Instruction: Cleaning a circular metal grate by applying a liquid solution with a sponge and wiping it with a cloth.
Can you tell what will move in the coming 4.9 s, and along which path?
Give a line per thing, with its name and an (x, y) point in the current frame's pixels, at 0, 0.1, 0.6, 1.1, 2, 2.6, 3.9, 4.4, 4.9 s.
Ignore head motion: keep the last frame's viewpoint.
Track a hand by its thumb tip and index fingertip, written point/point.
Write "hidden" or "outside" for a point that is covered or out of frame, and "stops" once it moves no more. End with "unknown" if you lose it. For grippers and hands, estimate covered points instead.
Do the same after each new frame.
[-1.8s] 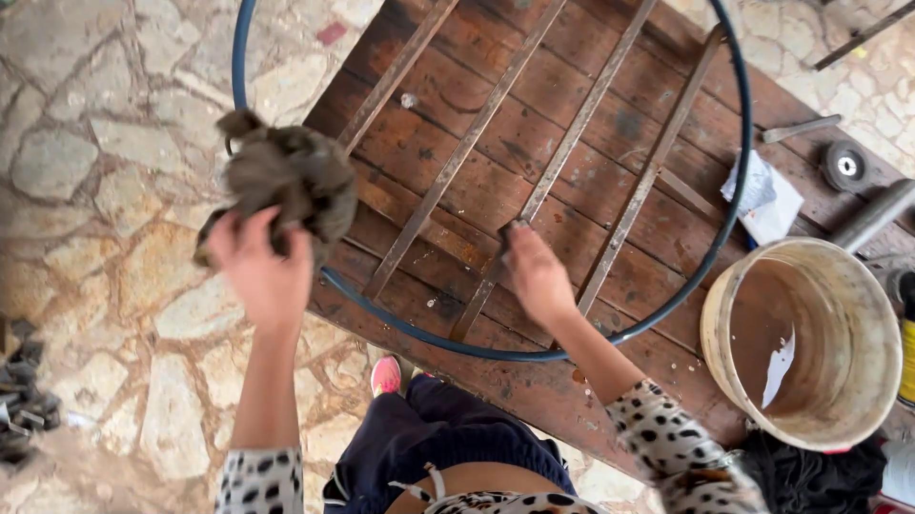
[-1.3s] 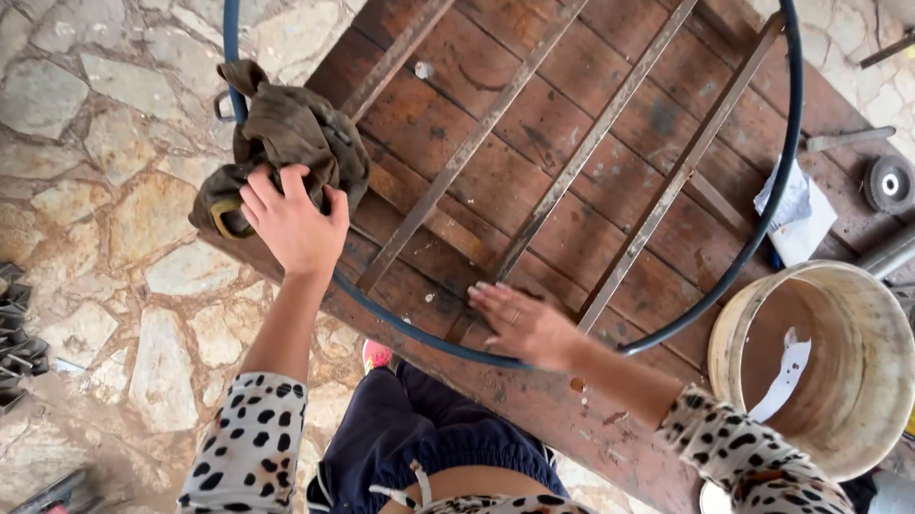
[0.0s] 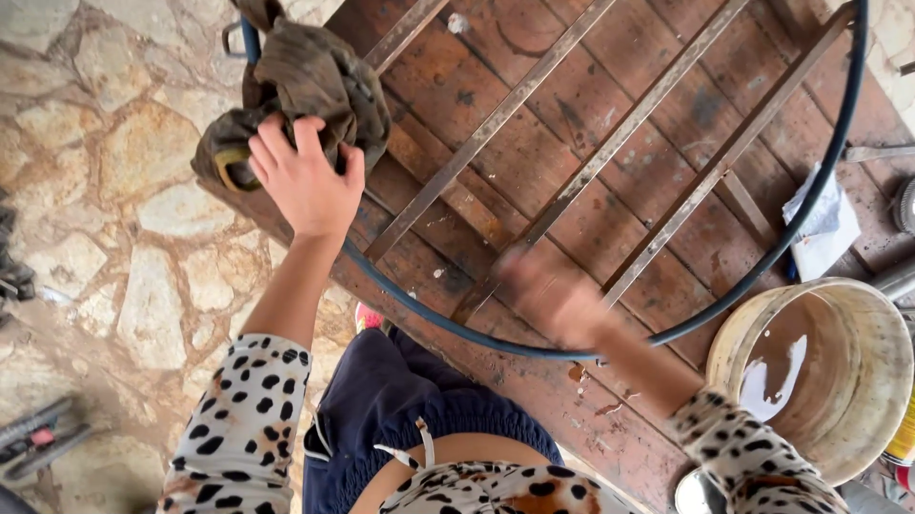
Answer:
black scouring pad: (506, 266) (523, 251) (525, 251) (505, 265) (551, 201) (573, 184) (510, 245) (520, 260) (507, 282)
right hand: (502, 297)/(494, 260) (528, 264)/(536, 222) (545, 265)/(534, 236) (518, 286)/(506, 258) (539, 247)/(541, 224) (578, 203)/(578, 187) (532, 249)/(535, 218) (523, 289)/(520, 249) (524, 307)/(510, 274)

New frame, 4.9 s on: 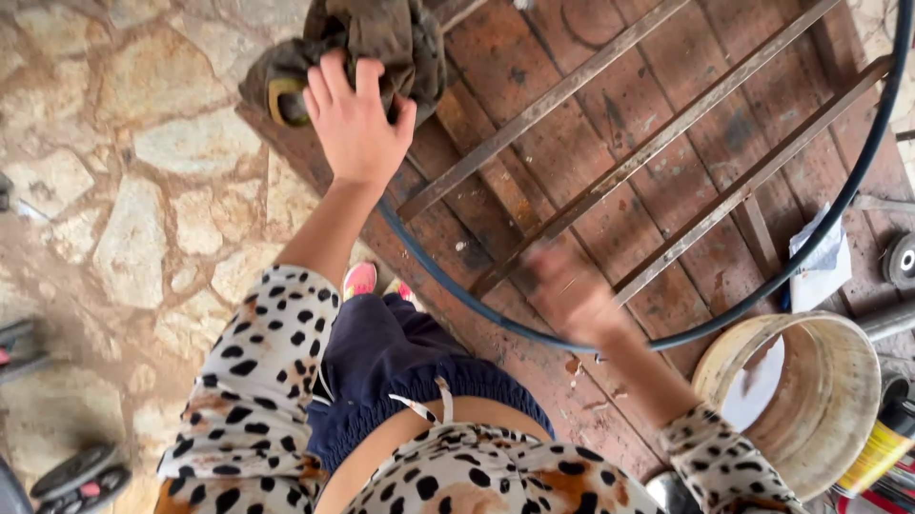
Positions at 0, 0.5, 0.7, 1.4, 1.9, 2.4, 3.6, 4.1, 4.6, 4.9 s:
black scouring pad: (529, 267) (509, 285) (485, 285) (570, 233) (494, 294) (606, 197) (585, 207) (650, 135) (503, 267) (518, 254)
left hand: (395, 97)/(373, 79) (393, 101)/(371, 83) (392, 98)/(372, 80) (394, 100)/(372, 82) (388, 101)/(370, 82) (388, 100)/(367, 81) (378, 107)/(366, 80) (378, 107)/(364, 79) (391, 102)/(370, 79) (393, 99)/(370, 77)
right hand: (541, 294)/(533, 259) (522, 301)/(507, 289) (484, 320)/(478, 290) (569, 255)/(574, 228) (507, 310)/(499, 279) (620, 221)/(600, 215) (580, 226)/(580, 201) (596, 213)/(592, 195) (532, 289)/(497, 289) (523, 284)/(518, 264)

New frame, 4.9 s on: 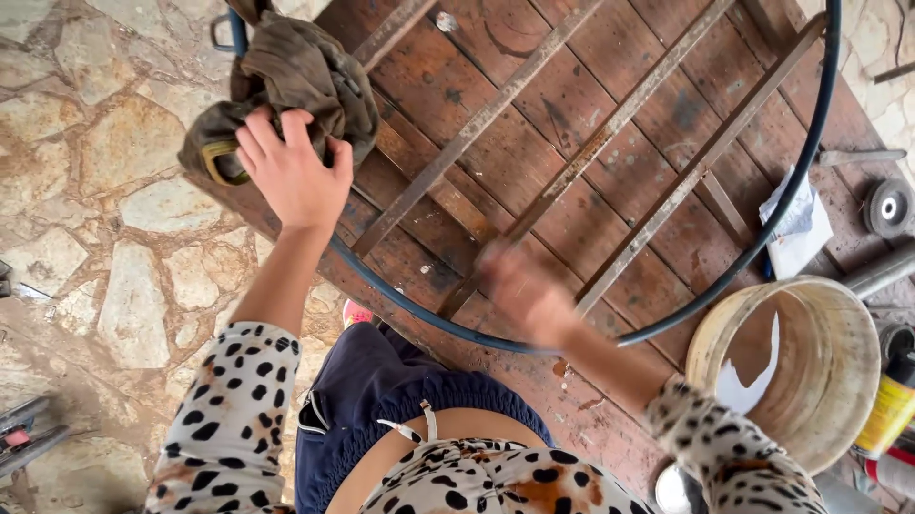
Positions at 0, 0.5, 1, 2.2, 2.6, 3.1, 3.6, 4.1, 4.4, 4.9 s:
black scouring pad: (486, 268) (507, 259) (469, 304) (474, 302) (525, 219) (530, 216) (507, 248) (534, 211) (540, 211) (497, 261)
right hand: (496, 297)/(488, 278) (512, 277)/(505, 246) (469, 319)/(469, 303) (484, 321)/(480, 305) (542, 239)/(542, 226) (539, 233)/(540, 214) (530, 268)/(515, 257) (536, 241)/(531, 224) (542, 227)/(537, 215) (536, 273)/(529, 252)

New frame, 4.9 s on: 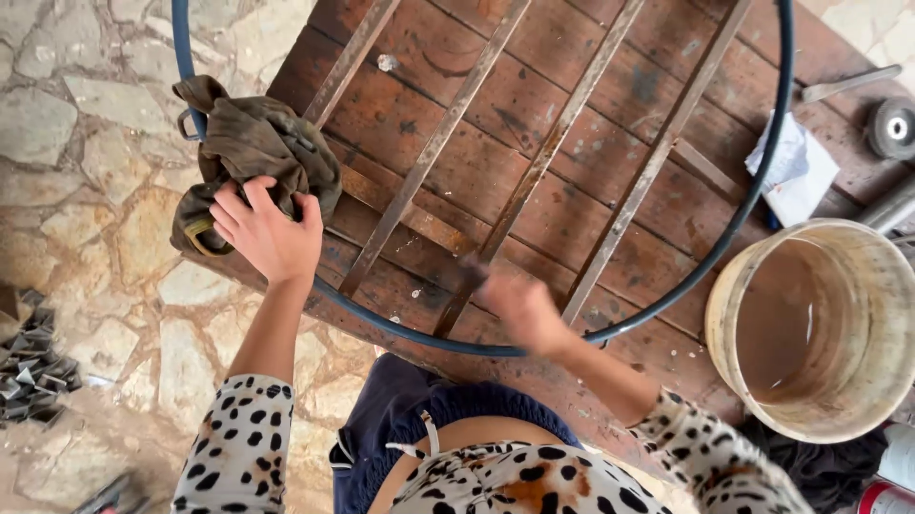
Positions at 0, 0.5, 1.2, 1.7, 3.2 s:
olive-brown cloth rag: (257, 164) (298, 155) (435, 198) (430, 221) (209, 274)
black scouring pad: (473, 274) (792, 325) (798, 372) (853, 403) (856, 357)
left hand: (293, 205)/(270, 189) (409, 176)/(365, 117) (467, 265)/(508, 250) (460, 304)/(494, 282) (238, 271)/(276, 238)
right hand: (513, 278)/(503, 259) (749, 348)/(791, 325) (826, 370)/(798, 393) (877, 414)/(848, 401) (912, 361)/(895, 371)

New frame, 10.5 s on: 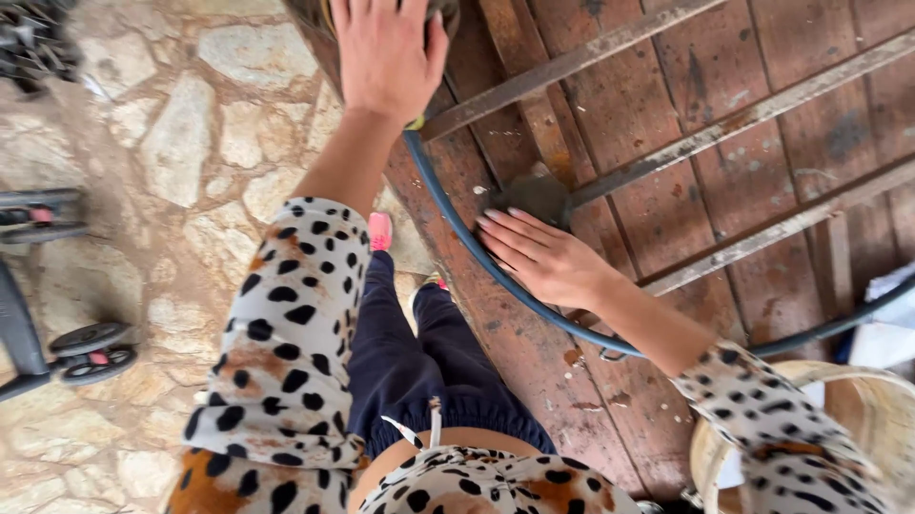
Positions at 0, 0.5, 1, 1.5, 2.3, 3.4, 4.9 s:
olive-brown cloth rag: hidden (379, 11) (369, 6) outside outside outside (487, 147)
black scouring pad: (529, 204) (532, 197) (531, 206) (538, 201) (551, 198) (549, 193) (644, 388)
right hand: (511, 268)/(490, 241) (514, 253)/(489, 234) (529, 273)/(488, 239) (525, 262)/(492, 235) (520, 252)/(498, 230) (525, 255)/(497, 230) (689, 436)/(696, 412)

